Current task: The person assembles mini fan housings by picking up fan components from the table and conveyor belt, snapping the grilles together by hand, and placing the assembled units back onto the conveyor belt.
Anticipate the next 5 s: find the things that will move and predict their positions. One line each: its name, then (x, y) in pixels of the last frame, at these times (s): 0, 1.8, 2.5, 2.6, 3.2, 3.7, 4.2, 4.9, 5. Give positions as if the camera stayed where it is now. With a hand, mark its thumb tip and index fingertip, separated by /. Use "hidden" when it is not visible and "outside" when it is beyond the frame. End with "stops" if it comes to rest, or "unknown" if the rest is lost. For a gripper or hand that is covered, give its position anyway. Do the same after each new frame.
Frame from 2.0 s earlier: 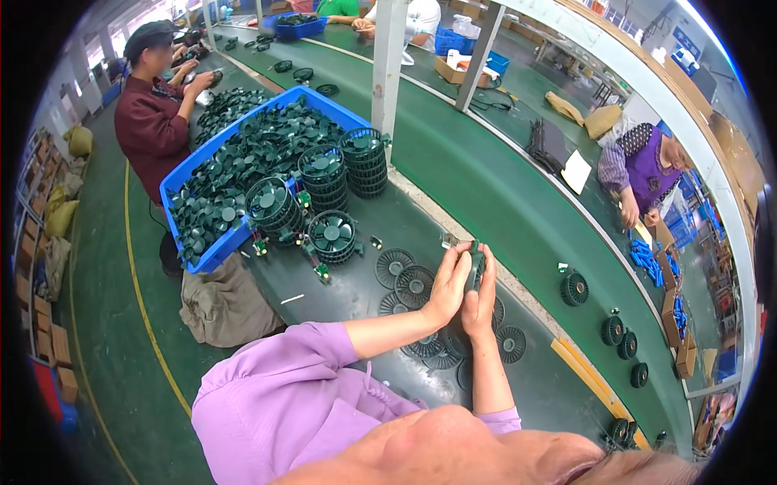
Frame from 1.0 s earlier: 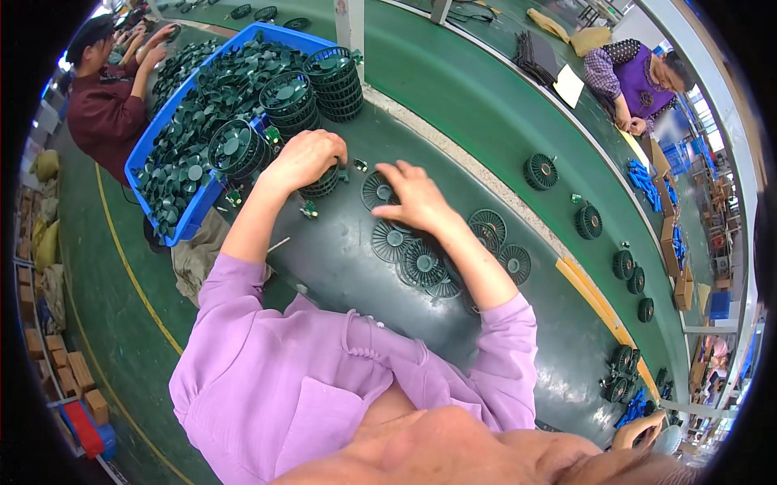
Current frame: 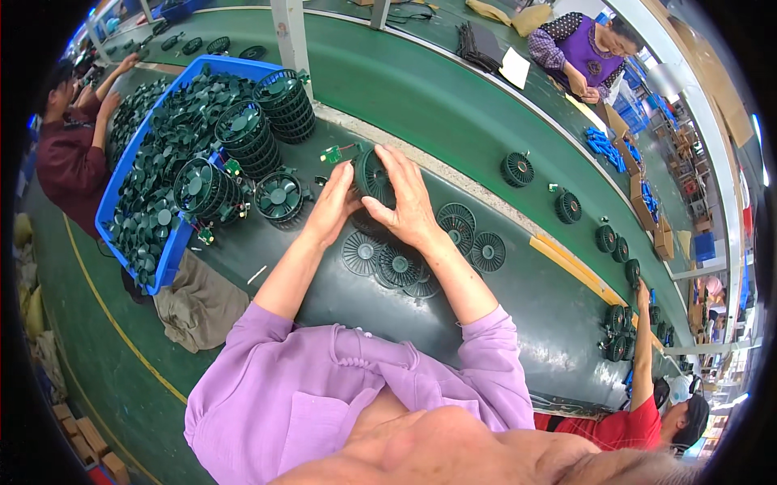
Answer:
dark green mini fan housing: (368, 178) (360, 174) (462, 145) (511, 161) stops
dark green mini fan housing: (278, 196) (278, 196) (278, 196) (278, 196) (331, 194) (388, 168) (439, 192) (430, 199) (420, 198)
round green fan grille: hidden (375, 211) (375, 211) (375, 211) (395, 186) (433, 164) (387, 176) (382, 174) (380, 175)
left hand: (345, 166)/(362, 160) (349, 174)/(350, 151) (315, 176)/(315, 147) (281, 181)/(284, 158) (323, 175)/(319, 170) (338, 139)/(338, 135) (346, 150)/(369, 149) (342, 157)/(341, 144) (337, 157)/(336, 145)
right hand: (364, 204)/(381, 149) (367, 198)/(371, 145) (437, 141)/(457, 125) (432, 152)/(451, 128) (388, 188)/(385, 162) (417, 158)/(414, 139) (367, 196)/(386, 153) (357, 185)/(372, 152) (354, 187)/(372, 156)

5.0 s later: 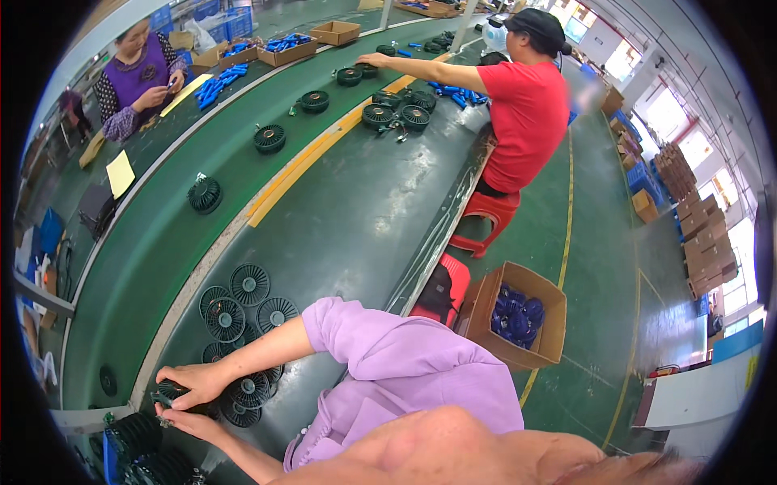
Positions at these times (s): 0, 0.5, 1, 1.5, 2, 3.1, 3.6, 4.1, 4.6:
dark green mini fan housing: (168, 393) (158, 265) (217, 162) stops
dark green mini fan housing: hidden (171, 428) (186, 443) (151, 427) (163, 431) (127, 424) (133, 290) (166, 232) (166, 232)
dark green mini fan housing: hidden hidden hidden hidden (78, 427) (78, 427) (78, 427) (102, 364) (126, 328)
round green fan grille: hidden (228, 302) (229, 311) (188, 316) (176, 339) (175, 368) hidden hidden hidden
round green fan grille: (108, 381) (108, 381) (108, 381) (108, 381) (108, 381) (108, 381) (108, 381) (129, 315) (143, 330)
left hand: (162, 413)/(156, 405) (199, 415)/(177, 411) (193, 411)/(189, 412) (188, 396)/(174, 385) (180, 405)/(179, 381) (180, 378)/(161, 374) (115, 355)/(98, 350) (116, 362)/(107, 361) (126, 352)/(133, 339)
right hand: (181, 411)/(160, 383) (168, 276)/(158, 245) (245, 340)/(209, 323) (169, 304)/(154, 302) (168, 342)/(149, 332) (174, 370)/(159, 360) (168, 271)/(154, 249) (150, 335)/(143, 323) (145, 332)/(138, 311)

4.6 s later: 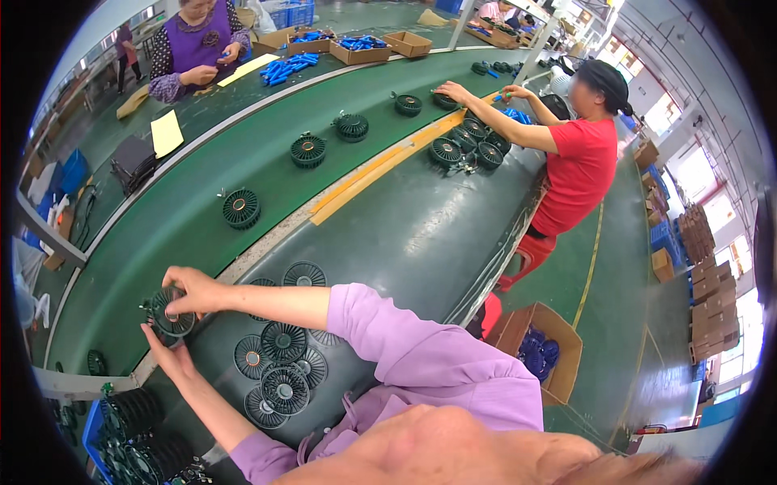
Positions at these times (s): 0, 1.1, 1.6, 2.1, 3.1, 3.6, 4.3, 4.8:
dark green mini fan housing: (170, 315) (164, 359) (175, 327) (195, 279) stops
dark green mini fan housing: hidden (99, 381) (99, 381) (99, 381) (99, 381) (99, 381) (99, 381) (127, 326)
round green fan grille: (174, 312) (172, 345) hidden hidden hidden hidden hidden hidden
left hand: (141, 326)/(150, 312) (156, 343)/(151, 336) (189, 328)/(186, 325) (192, 333)/(189, 331) (195, 328)/(193, 326) (196, 325)/(194, 322) (193, 319)/(191, 315) (141, 301)/(141, 315)
right hand: (171, 312)/(167, 287) (161, 338)/(155, 321) (164, 298)/(144, 298) (380, 127)/(352, 106) unknown

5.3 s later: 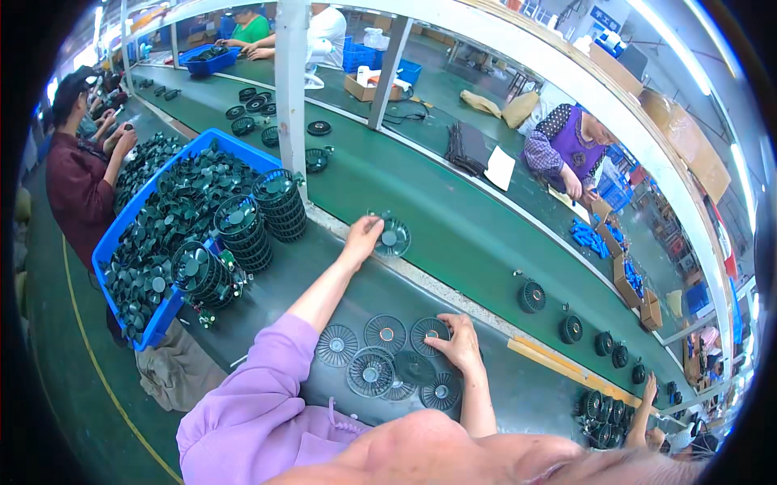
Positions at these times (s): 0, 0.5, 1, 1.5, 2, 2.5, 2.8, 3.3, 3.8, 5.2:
dark green mini fan housing: (390, 236) (383, 272) (389, 308) (396, 281) (457, 254) (492, 263) stops
dark green mini fan housing: (314, 160) (314, 160) (314, 160) (314, 160) (314, 160) (362, 181) (368, 190) (401, 252) (400, 299) (473, 293)
round green fan grille: (429, 336) (428, 333) (409, 303) (413, 279) hidden hidden hidden hidden hidden hidden
round green fan grille: (385, 333) (385, 333) (385, 333) (385, 333) (385, 333) (380, 333) (390, 337) (420, 301) (402, 294) hidden
left hand: (380, 220)/(381, 219) (381, 239)/(406, 239) (412, 271)/(427, 278) (410, 282)/(410, 267) (381, 225)/(373, 205) (354, 184)/(346, 164) (350, 188)/(347, 173) (374, 229)/(380, 228) (387, 264)/(411, 268) (283, 169)/(278, 163)
right hand: (428, 342)/(443, 315) (436, 327)/(448, 314) (412, 300)/(421, 273) (416, 290)/(420, 265) (440, 283)/(457, 260) (373, 340)/(381, 309) (387, 329)/(395, 311) (430, 294)/(438, 278) (393, 309)/(416, 271) (354, 360)/(354, 332)

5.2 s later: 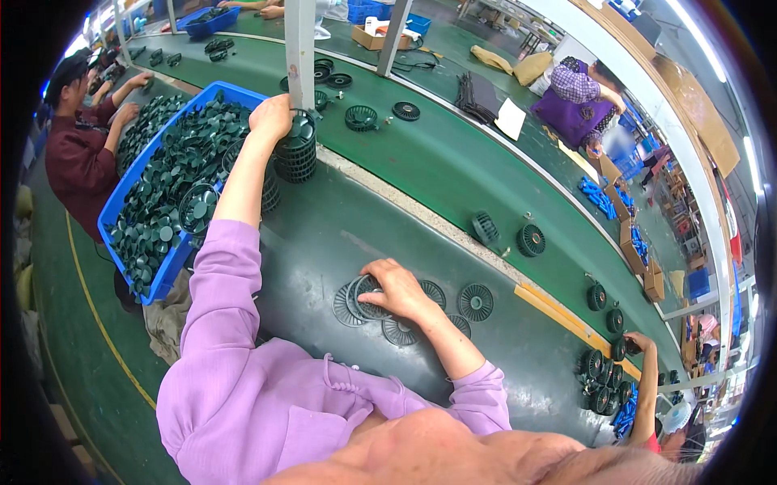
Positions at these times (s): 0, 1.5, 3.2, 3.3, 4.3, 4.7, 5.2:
dark green mini fan housing: (294, 129) (413, 221) (504, 206) stops
dark green mini fan housing: (361, 118) (361, 118) (422, 159) (417, 158) (393, 168) (369, 150) (448, 163)
round green fan grille: (371, 296) (400, 222) hidden hidden hidden hidden hidden
round green fan grille: (407, 110) (407, 110) (461, 140) (457, 140) (396, 179) (392, 162) hidden
left hand: (291, 111)/(286, 106) (407, 210)/(410, 199) (407, 146)/(408, 141) (403, 146)/(404, 142) (380, 160)/(393, 164) (396, 166)/(388, 157) (406, 171)/(395, 157)
right hand: (363, 299)/(364, 271) (408, 241)/(422, 205) (446, 144)/(464, 136) (439, 146)/(458, 139) (382, 201)/(403, 164) (408, 177)/(403, 164) (453, 178)/(468, 165)

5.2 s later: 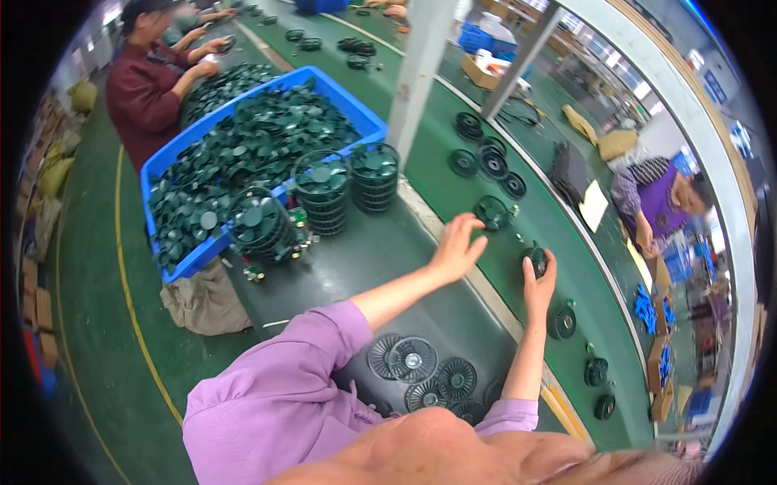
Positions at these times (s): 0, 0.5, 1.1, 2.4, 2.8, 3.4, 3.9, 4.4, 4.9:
dark green mini fan housing: (535, 261) (581, 320) stops
dark green mini fan housing: (490, 213) (504, 225) (484, 213) (429, 214) (558, 276) (576, 282) stops
round green fan grille: (514, 186) (514, 186) (531, 223) (449, 218) hidden hidden hidden hidden hidden
stack of green fan grilles: (492, 162) (492, 162) (492, 162) (492, 162) (492, 162) (539, 203) (543, 180) (542, 196) (534, 244)
stack of green fan grilles: (467, 126) (467, 126) (467, 126) (467, 126) (467, 126) (467, 126) (467, 126) (534, 207) (534, 233)
round green fan grille: (463, 162) (463, 162) (463, 162) (463, 162) (463, 162) (463, 162) (463, 162) (463, 162) (528, 252)
left hand: (483, 240)/(477, 221) (483, 209)/(483, 205) (448, 195)/(461, 204) (460, 225)/(459, 205) (464, 242)/(467, 231) (464, 253)/(470, 240) (466, 255)/(470, 248) stops
right hand: (524, 260)/(542, 250) (533, 239)/(549, 227) (512, 230)/(522, 234) (471, 233)/(472, 215) (551, 272)/(574, 269) (533, 205)/(560, 197) (549, 173)/(554, 184) (533, 196)/(550, 200) (522, 241)/(539, 234)

